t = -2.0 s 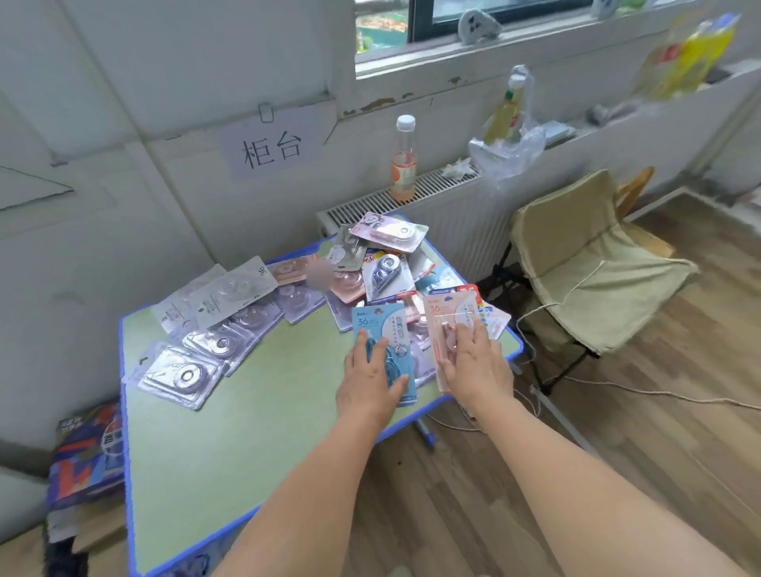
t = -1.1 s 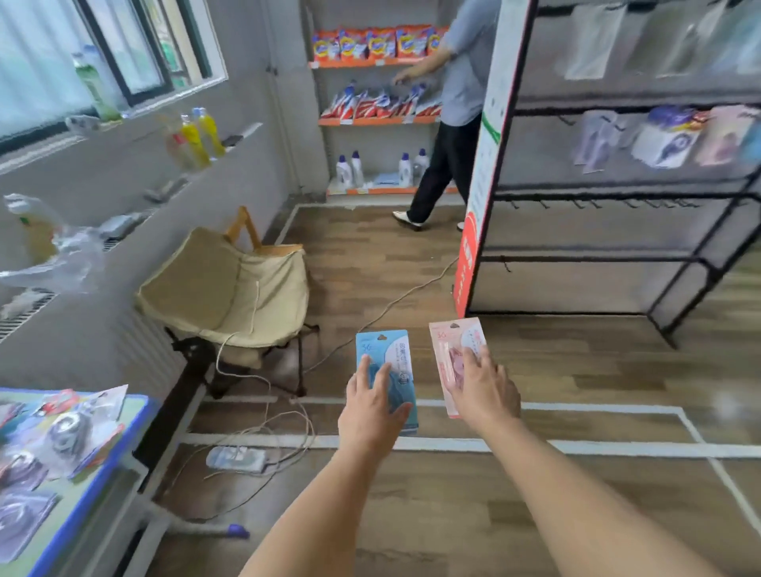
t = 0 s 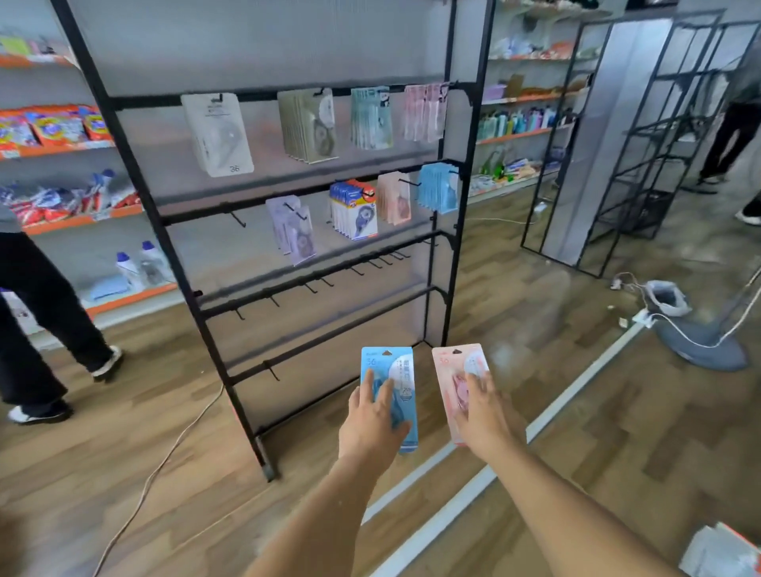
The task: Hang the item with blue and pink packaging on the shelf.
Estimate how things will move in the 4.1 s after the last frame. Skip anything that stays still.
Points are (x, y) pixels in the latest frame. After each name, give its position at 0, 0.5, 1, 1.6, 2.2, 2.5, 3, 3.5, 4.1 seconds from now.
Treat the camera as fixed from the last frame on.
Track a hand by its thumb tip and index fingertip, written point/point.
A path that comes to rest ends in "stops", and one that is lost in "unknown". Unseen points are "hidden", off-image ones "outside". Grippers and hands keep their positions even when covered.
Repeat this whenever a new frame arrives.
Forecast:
light blue correction tape pack: (389, 396) (430, 304) (415, 245) (415, 213) (408, 203) (413, 200) (467, 196) (472, 191) (456, 190)
peach-pink correction tape pack: (465, 391) (480, 304) (456, 247) (434, 212) (416, 212) (401, 204) stops
left hand: (405, 415)/(390, 372) (447, 314)/(428, 288) (427, 254)/(412, 233) (429, 220)/(411, 203) (421, 211)/(404, 193) (426, 210)/(410, 191) (481, 211)/(467, 190) (485, 200)/(469, 182) (470, 202)/(456, 184)
right hand: (456, 398)/(466, 372) (481, 301)/(483, 282) (457, 244)/(459, 223) (439, 205)/(436, 187) (427, 214)/(419, 190) (428, 204)/(423, 188) (471, 191)/(466, 177) (476, 185)/(472, 173) (461, 188)/(456, 174)

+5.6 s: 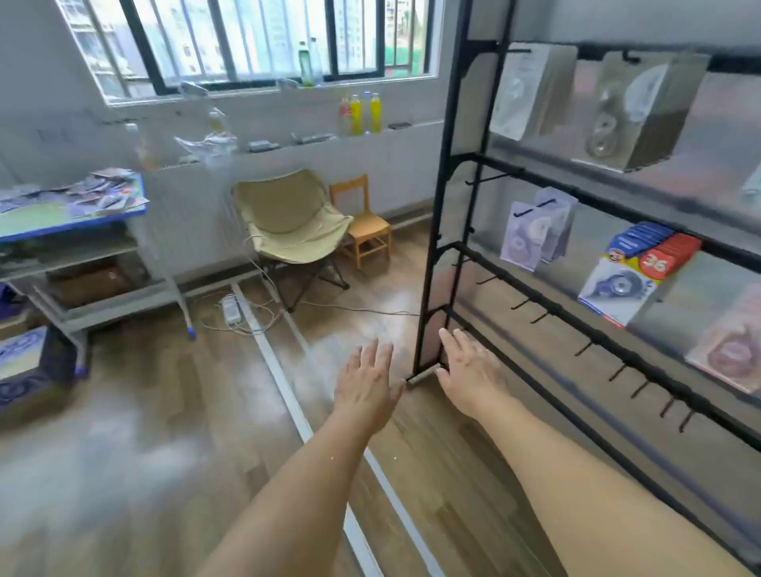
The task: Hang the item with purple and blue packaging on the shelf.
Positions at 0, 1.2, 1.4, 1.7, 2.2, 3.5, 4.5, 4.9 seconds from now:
left hand: (402, 372)/(386, 334) (104, 260)/(84, 246) (107, 248)/(87, 237) (90, 224)/(73, 214) (74, 210)/(61, 203) (75, 214)/(78, 208) (73, 219)/(67, 207) (78, 204)/(73, 194)
right hand: (437, 359)/(442, 321) (143, 240)/(143, 219) (140, 229)/(140, 211) (122, 210)/(122, 195) (102, 196)/(106, 186) (103, 204)/(119, 192) (99, 210)/(112, 198) (106, 204)/(121, 190)

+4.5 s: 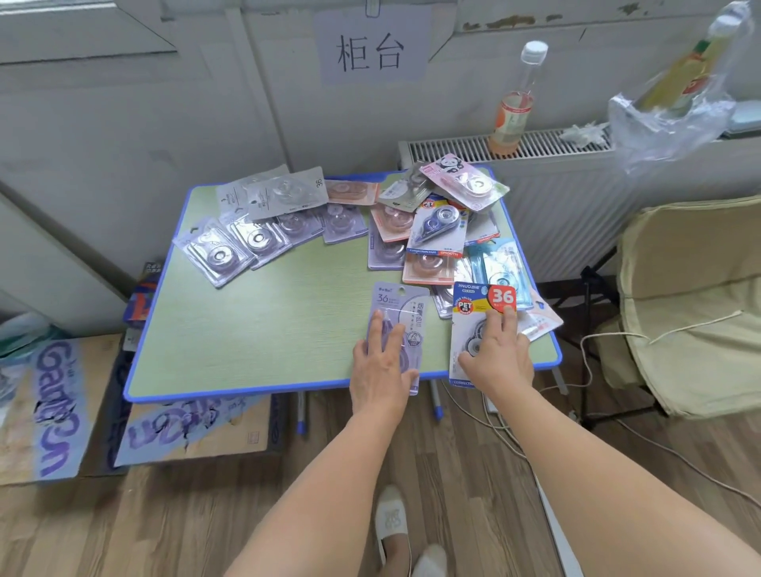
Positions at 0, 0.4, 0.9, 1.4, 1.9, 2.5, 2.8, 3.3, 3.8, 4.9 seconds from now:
purple correction tape pack: (396, 337) (433, 339) (590, 367) outside hidden hidden hidden hidden hidden hidden
blue and red 36 correction tape pack: (483, 332) (534, 353) (695, 443) outside hidden hidden hidden hidden hidden hidden
left hand: (413, 365)/(399, 319) (453, 368)/(439, 322) (597, 411)/(605, 352) outside unknown
right hand: (465, 348)/(491, 308) (509, 370)/(547, 328) (664, 448)/(750, 425) outside unknown

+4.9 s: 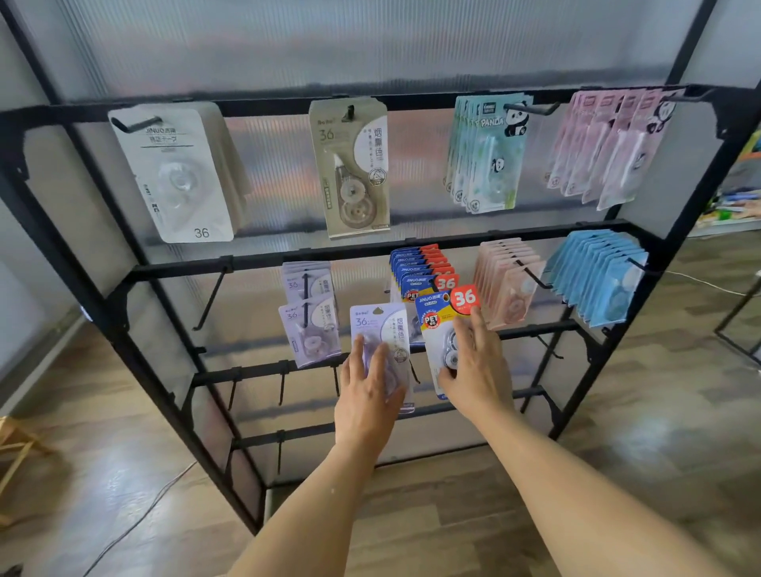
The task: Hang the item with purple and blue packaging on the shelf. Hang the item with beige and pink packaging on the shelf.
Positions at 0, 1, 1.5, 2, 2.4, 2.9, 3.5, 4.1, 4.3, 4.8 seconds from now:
purple correction tape pack: (382, 356) (332, 385) (313, 365) (312, 337) (312, 312) (314, 312) (314, 312) hidden hidden hidden
blue and red 36 correction tape pack: (452, 340) (437, 321) (437, 321) (437, 321) (437, 321) (437, 321) (437, 321) hidden hidden hidden
left hand: (402, 381)/(385, 340) (363, 417)/(336, 377) (340, 397)/(315, 358) (336, 370)/(316, 325) (328, 346)/(309, 301) (312, 354)/(294, 312) (181, 542)/(124, 518) unknown
right hand: (444, 373)/(456, 326) (356, 382)/(359, 339) (327, 369)/(324, 328) (322, 344)/(324, 306) (315, 328)/(322, 286) (321, 337)/(322, 290) (215, 514)/(196, 450) outside unknown

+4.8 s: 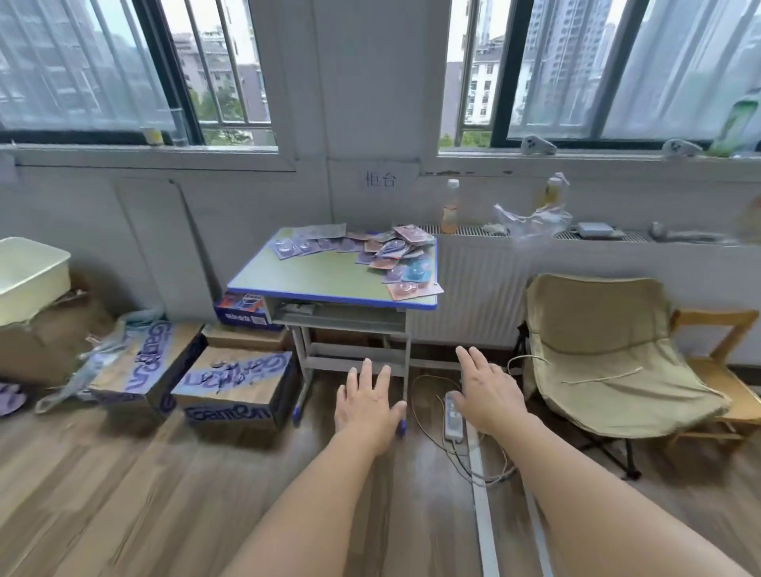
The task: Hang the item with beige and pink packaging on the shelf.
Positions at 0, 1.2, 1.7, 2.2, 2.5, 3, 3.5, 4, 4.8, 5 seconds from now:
beige correction tape pack: hidden (385, 239) (385, 239) (389, 240) (388, 242) (387, 248) (378, 248) stops
pink panda correction tape pack: (414, 234) (414, 234) (409, 233) (411, 239) (409, 240) (412, 240) (414, 241) (415, 243) (411, 251) (412, 249)
left hand: (401, 394)/(383, 359) (381, 247)/(374, 235) (389, 236)/(384, 226) (397, 235)/(397, 226) (395, 240)/(398, 231) (392, 249)/(392, 233) (377, 249)/(390, 232) (387, 250)/(390, 249) (384, 252)/(379, 245) (382, 249)/(378, 242)
right hand: (449, 386)/(459, 341) (409, 239)/(416, 225) (410, 232)/(416, 223) (407, 236)/(417, 231) (407, 238)/(414, 232) (409, 239)/(416, 234) (409, 240)/(419, 233) (409, 241)/(421, 234) (408, 248)/(417, 243) (407, 247)/(418, 241)

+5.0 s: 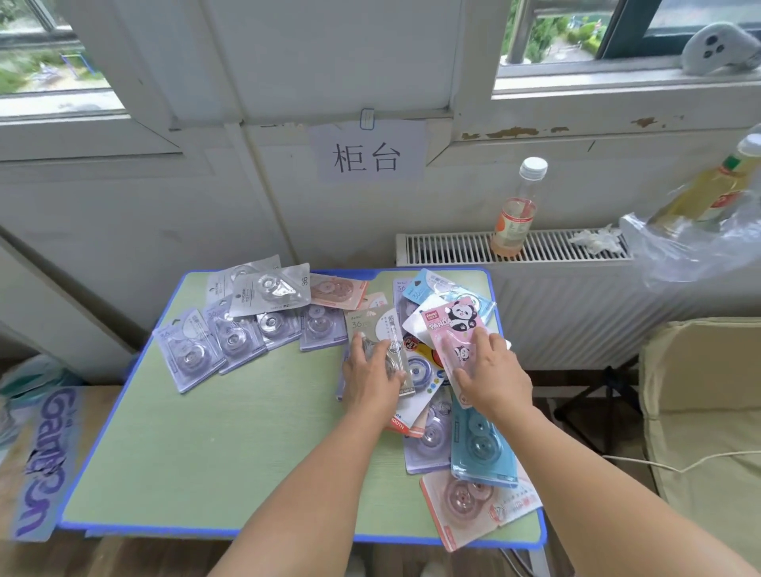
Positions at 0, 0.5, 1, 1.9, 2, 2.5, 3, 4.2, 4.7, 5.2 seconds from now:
beige correction tape pack: (380, 351) (409, 351) (511, 498) hidden hidden hidden hidden hidden hidden hidden
pink panda correction tape pack: (461, 346) (489, 378) outside hidden hidden hidden hidden hidden hidden hidden
left hand: (399, 367)/(386, 337) (419, 383)/(420, 341) (507, 557)/(536, 501) unknown
right hand: (456, 361)/(475, 334) (473, 393)/(506, 363) outside unknown

